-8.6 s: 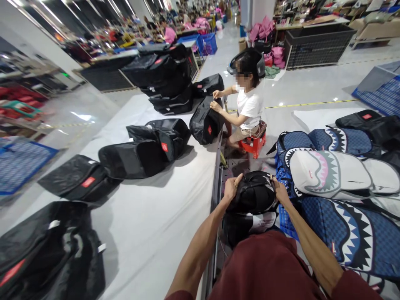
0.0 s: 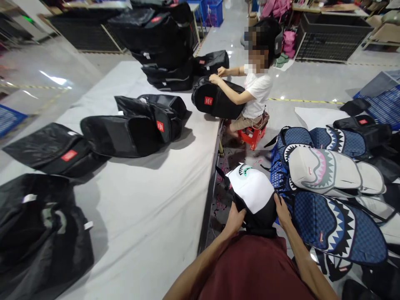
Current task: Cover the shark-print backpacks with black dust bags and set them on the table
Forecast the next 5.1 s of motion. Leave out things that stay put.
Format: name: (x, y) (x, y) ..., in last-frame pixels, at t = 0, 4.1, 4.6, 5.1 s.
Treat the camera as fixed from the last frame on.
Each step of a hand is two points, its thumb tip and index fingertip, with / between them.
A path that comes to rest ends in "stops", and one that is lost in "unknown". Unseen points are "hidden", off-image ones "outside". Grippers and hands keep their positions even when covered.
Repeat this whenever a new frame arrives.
white and black shark-print backpack: (253, 196) outside stops
black inside-out backpack: (62, 246) outside (25, 291) (172, 240)

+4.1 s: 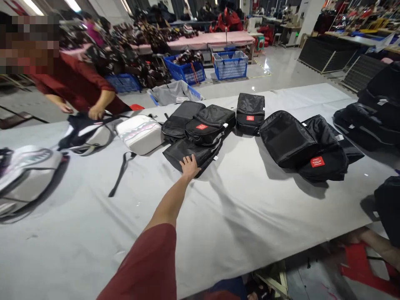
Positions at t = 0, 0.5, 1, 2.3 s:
black inside-out backpack: (191, 156) (209, 183) (252, 265) outside
left hand: (198, 167)/(192, 156) (209, 208)/(213, 198) outside outside

